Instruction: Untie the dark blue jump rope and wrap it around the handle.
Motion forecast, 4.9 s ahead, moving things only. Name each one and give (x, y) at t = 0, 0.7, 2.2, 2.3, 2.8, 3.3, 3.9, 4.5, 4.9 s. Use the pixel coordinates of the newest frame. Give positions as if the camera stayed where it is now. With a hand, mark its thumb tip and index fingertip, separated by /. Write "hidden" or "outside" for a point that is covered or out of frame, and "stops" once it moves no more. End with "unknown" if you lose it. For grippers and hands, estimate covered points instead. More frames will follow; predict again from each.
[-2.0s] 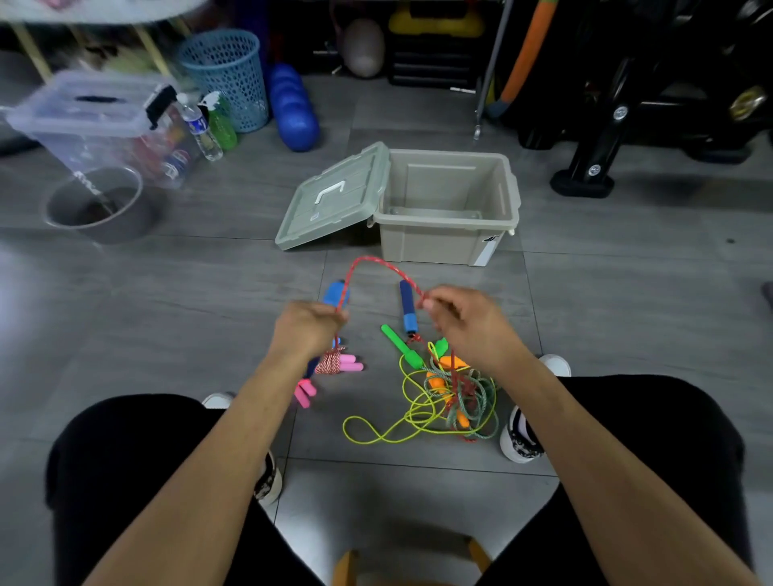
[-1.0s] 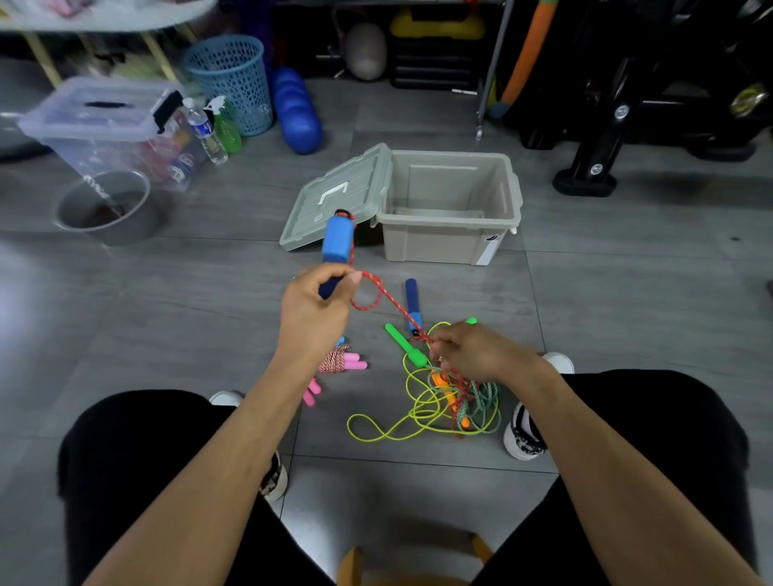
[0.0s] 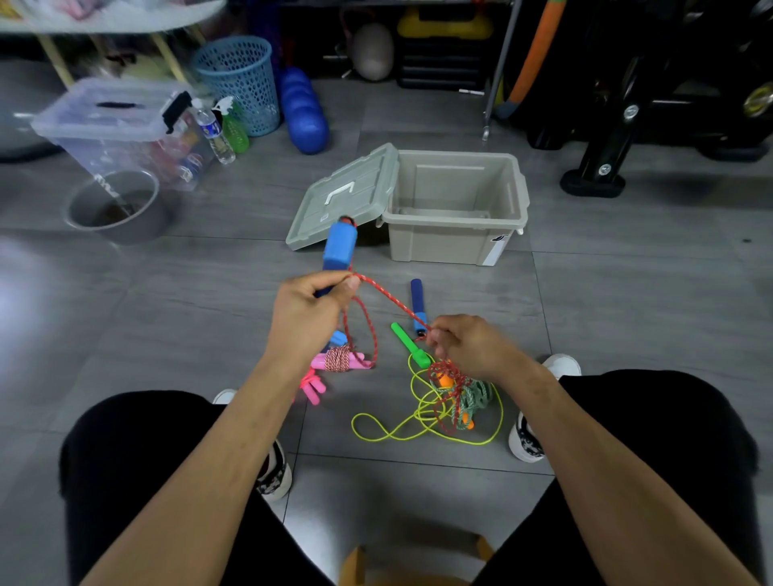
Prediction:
dark blue jump rope with red cord: (337, 260) (342, 257) (339, 320) (338, 304) (360, 268) (390, 303) (352, 316) (336, 269) (388, 303)
left hand: (353, 286)/(362, 288) (361, 279)/(367, 277) (353, 348)/(357, 351) (359, 334)/(361, 329) (373, 287)/(380, 289) (409, 335)/(411, 325) (358, 347)/(371, 347) (356, 291)/(362, 293) (409, 335)/(407, 330)
right hand: (435, 327)/(430, 342) (428, 334)/(425, 349) (430, 303)/(423, 311) (428, 306)/(425, 317) (437, 332)/(431, 342) (423, 321)/(418, 330) (439, 303)/(435, 316) (447, 333)/(441, 343) (421, 317)/(418, 326)

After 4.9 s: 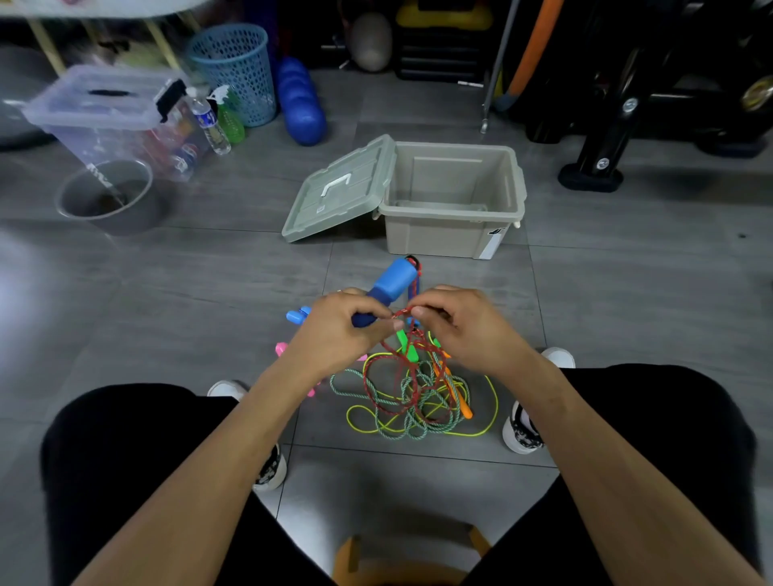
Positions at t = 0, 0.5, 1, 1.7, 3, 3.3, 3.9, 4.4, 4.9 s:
dark blue jump rope with red cord: (382, 292) (337, 303) (351, 270) (321, 273) (385, 294) (315, 261) (375, 277) (358, 284) (325, 256)
left hand: (403, 325)/(401, 319) (364, 333)/(364, 328) (370, 287)/(375, 293) (337, 297)/(336, 308) (398, 330)/(404, 320) (331, 288)/(338, 291) (388, 300)/(390, 298) (378, 324)/(378, 306) (350, 283)/(354, 280)
right hand: (414, 307)/(413, 316) (430, 304)/(428, 318) (450, 335)/(435, 335) (416, 305)/(414, 318) (413, 315)/(412, 326) (429, 309)/(433, 323) (418, 314)/(414, 326) (428, 302)/(421, 314) (426, 307)/(423, 320)

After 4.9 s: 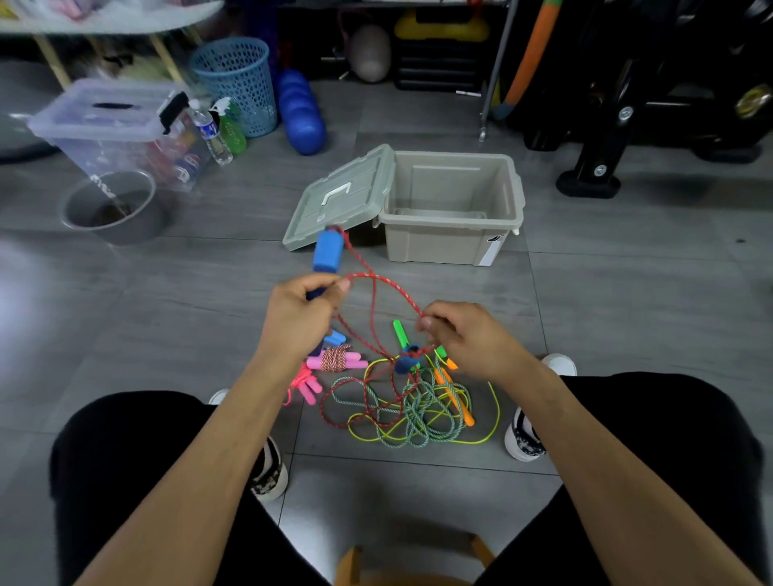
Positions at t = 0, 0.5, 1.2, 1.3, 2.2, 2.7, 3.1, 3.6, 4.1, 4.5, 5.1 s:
dark blue jump rope with red cord: (325, 266) (366, 270) (382, 302) (381, 292) (349, 266) (389, 312) (397, 327) (395, 355) (399, 353) (366, 322) (342, 300)
left hand: (350, 292)/(354, 289) (383, 302)/(383, 305) (397, 334)/(397, 330) (393, 325)/(394, 326) (357, 293)/(366, 292) (377, 309)/(357, 275) (410, 327)/(403, 322) (416, 370)/(410, 363) (428, 392)/(392, 368) (385, 343)/(375, 342) (356, 310)/(358, 316)
right hand: (425, 315)/(422, 328) (425, 317)/(425, 327) (414, 334)/(418, 340) (414, 347)/(420, 346) (390, 348)/(390, 310) (418, 315)/(421, 312) (422, 303)/(420, 305) (408, 309)/(423, 317) (419, 295)/(439, 320) (434, 286)/(424, 310) (423, 322)/(416, 336)

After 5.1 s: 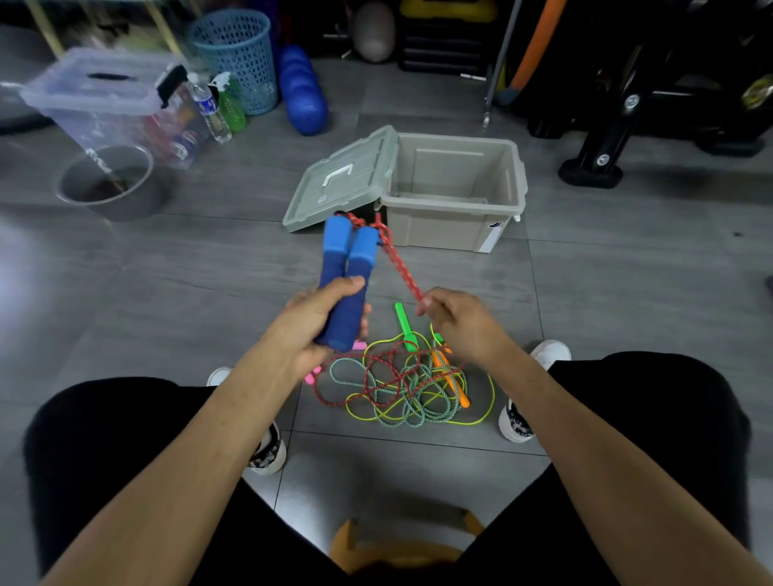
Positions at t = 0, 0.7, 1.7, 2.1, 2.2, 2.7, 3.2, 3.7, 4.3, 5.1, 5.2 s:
dark blue jump rope with red cord: (347, 275) (343, 295) (376, 300) (397, 316) (398, 315) (400, 331) (390, 327) (379, 304) (337, 266) (417, 372) (419, 377)
left hand: (361, 284)/(362, 291) (358, 285)/(366, 290) (389, 310)/(386, 295) (408, 328)/(404, 309) (417, 346)/(403, 313) (382, 373)/(386, 333) (376, 361)/(370, 302) (385, 335)/(375, 331) (358, 289)/(353, 295) (404, 403)/(387, 374) (400, 398)/(390, 373)
right hand: (425, 300)/(418, 314) (384, 358)/(384, 358) (428, 290)/(427, 303) (429, 290)/(436, 287) (428, 289)/(437, 284) (405, 318)/(412, 287) (393, 299)/(413, 297) (433, 266)/(422, 283) (387, 363)/(371, 347) (400, 351)/(412, 348) (400, 346)/(413, 339)

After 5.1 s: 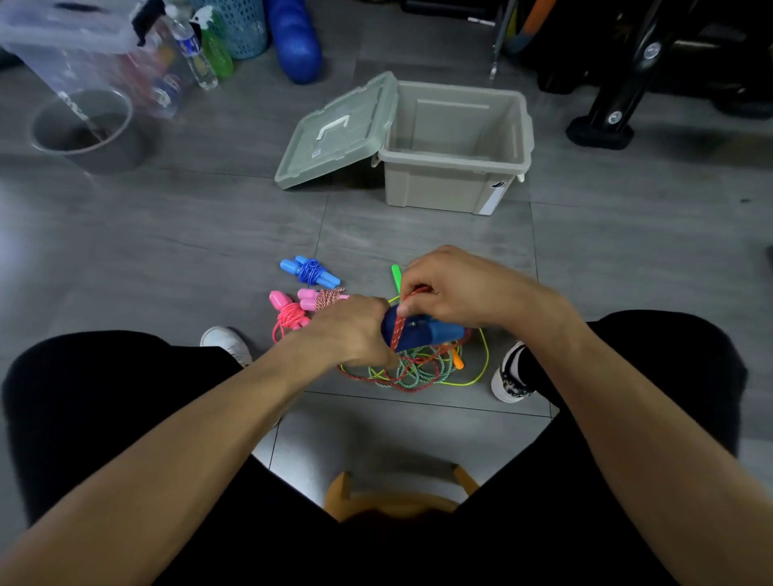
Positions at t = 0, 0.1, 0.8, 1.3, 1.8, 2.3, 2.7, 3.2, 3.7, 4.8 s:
dark blue jump rope with red cord: (413, 330) (415, 335) (378, 290) (371, 272) (324, 223) (368, 279) (366, 304) (395, 320) (324, 237) (355, 296)
left hand: (399, 361)/(383, 332) (396, 356)/(385, 331) (350, 334)/(349, 302) (355, 322)/(371, 262) (352, 258)/(323, 251) (386, 292)/(357, 287) (397, 311)/(360, 296) (392, 333)/(367, 311) (328, 245)/(327, 250) (358, 297)/(352, 287)
right hand: (396, 308)/(409, 305) (396, 303)/(410, 296) (436, 236)/(433, 242) (427, 238)/(421, 244) (371, 289)/(383, 301) (384, 266)/(389, 277) (356, 289)/(370, 300) (386, 266)/(402, 262) (390, 275)/(396, 288) (411, 251)/(424, 268)

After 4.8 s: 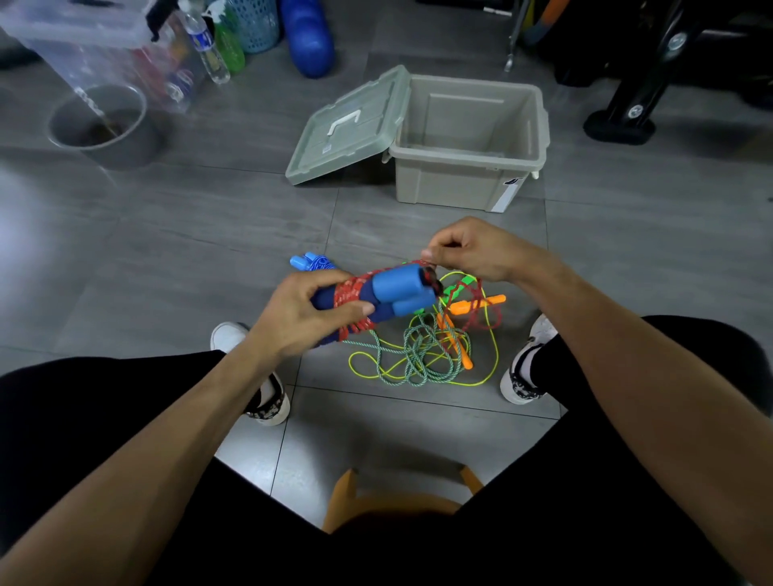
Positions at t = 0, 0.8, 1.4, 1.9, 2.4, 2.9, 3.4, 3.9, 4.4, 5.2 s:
dark blue jump rope with red cord: (364, 297) (358, 277) (372, 307) (325, 251) (353, 276) (385, 309) (363, 301) (354, 253) (359, 258) (382, 254)
left hand: (366, 299)/(360, 289) (375, 288)/(360, 270) (374, 317)/(365, 298) (314, 238)/(327, 253) (362, 282)/(350, 261) (401, 329)/(382, 291) (375, 297)/(370, 293) (365, 240)/(341, 269) (368, 244)/(338, 265) (389, 280)/(378, 255)
right hand: (420, 253)/(434, 270) (394, 269)/(404, 280) (404, 262)/(424, 262) (390, 291)/(388, 300) (390, 284)/(399, 284) (397, 278)/(410, 280) (433, 265)/(435, 277) (381, 302)/(387, 307) (391, 287)/(399, 289) (397, 254)/(403, 253)

